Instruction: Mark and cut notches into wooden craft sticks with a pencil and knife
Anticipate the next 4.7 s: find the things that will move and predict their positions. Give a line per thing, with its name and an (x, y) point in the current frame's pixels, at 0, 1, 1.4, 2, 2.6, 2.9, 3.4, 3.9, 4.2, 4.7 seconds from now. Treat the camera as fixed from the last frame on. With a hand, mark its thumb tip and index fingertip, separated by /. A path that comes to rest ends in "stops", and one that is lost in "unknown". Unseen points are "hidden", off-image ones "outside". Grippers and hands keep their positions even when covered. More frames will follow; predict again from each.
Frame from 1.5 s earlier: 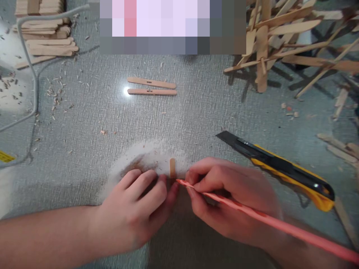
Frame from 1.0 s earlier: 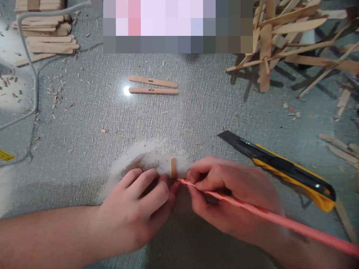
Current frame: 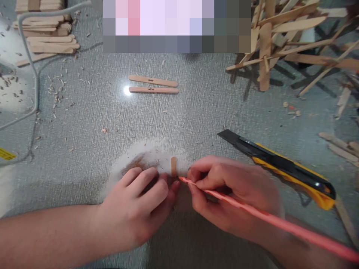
pink pencil: (254, 211) (257, 213) (255, 215) (253, 214) (256, 213) (275, 212) (256, 223) (179, 175) (176, 162) (163, 150)
wooden craft stick: (174, 176) (174, 178) (174, 177) (174, 178) (173, 178) (173, 178) (171, 185) (162, 191) stops
left hand: (169, 196)/(172, 188) (167, 198)/(173, 190) (166, 199)/(173, 189) (166, 199)/(172, 191) (167, 197)/(172, 188) (167, 199)/(171, 189) (160, 198)/(161, 185) (115, 140)/(107, 122) (121, 164)/(117, 144) (157, 175)/(151, 154)
right hand: (191, 181)/(205, 195) (194, 184)/(210, 198) (191, 184)/(205, 197) (190, 183)/(206, 197) (190, 184)/(206, 197) (197, 183)/(214, 197) (203, 177)/(204, 187) (174, 165)/(176, 145) (174, 155)/(180, 135) unknown

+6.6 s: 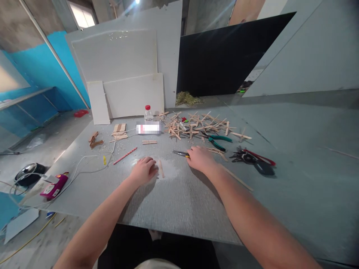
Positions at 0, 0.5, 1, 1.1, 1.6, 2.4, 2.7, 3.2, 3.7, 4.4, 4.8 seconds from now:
yellow and black utility knife: hidden (187, 147) (185, 150) (185, 151) (190, 148) (187, 150) (189, 151) (189, 163) (186, 168) stops
left hand: (157, 170)/(156, 163) (155, 169)/(157, 163) (161, 174)/(161, 164) (163, 174)/(162, 164) (164, 174)/(163, 167) (160, 169)/(160, 164) (160, 168)/(162, 163) (160, 167)/(163, 162) (162, 170)/(165, 165) (160, 167)/(161, 169) (159, 169)/(162, 161)

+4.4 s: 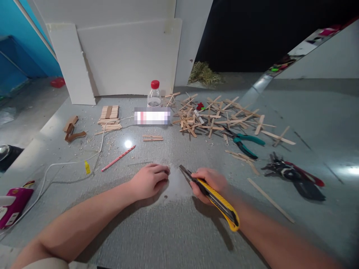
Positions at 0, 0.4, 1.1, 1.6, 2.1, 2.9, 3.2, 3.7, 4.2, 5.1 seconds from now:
wooden craft stick: (168, 173) (166, 177) (161, 183) (161, 185) (161, 184) (160, 182) (161, 181) (161, 183) stops
yellow and black utility knife: (210, 194) (210, 197) (201, 203) (198, 206) (215, 186) (220, 198) (208, 201) (201, 193) (187, 198) (188, 198)
left hand: (167, 181)/(168, 181) (166, 183)/(169, 170) (162, 194)/(172, 176) (162, 194)/(172, 176) (161, 195)/(172, 177) (161, 192)/(170, 175) (161, 193)/(170, 175) stops
right hand: (191, 183)/(190, 177) (190, 188)/(188, 186) (183, 199)/(179, 198) (181, 200)/(183, 198) (201, 180)/(199, 169) (224, 192)/(212, 181) (210, 202)/(205, 187) (198, 202)/(193, 183) (193, 203)/(180, 191) (192, 202)/(180, 189)

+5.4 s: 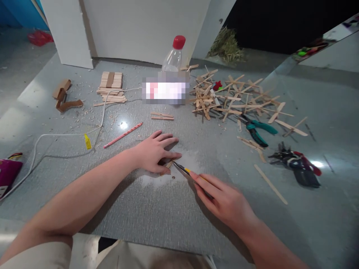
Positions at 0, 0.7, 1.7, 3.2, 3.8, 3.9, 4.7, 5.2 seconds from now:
yellow and black utility knife: (196, 182) (204, 175) (199, 173) stops
right hand: (200, 186)/(189, 172) (210, 181)/(196, 167) (203, 181)/(191, 168) stops

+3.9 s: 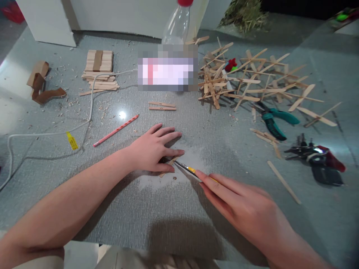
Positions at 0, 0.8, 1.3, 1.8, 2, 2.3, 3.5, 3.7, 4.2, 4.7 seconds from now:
right hand: (208, 186)/(195, 172) (209, 186)/(195, 172) (209, 187)/(196, 172) (207, 188)/(196, 174) (206, 188)/(195, 174) (207, 190)/(195, 174) (213, 192)/(200, 178) (212, 189)/(203, 176) (209, 188)/(198, 172) (215, 189)/(195, 173)

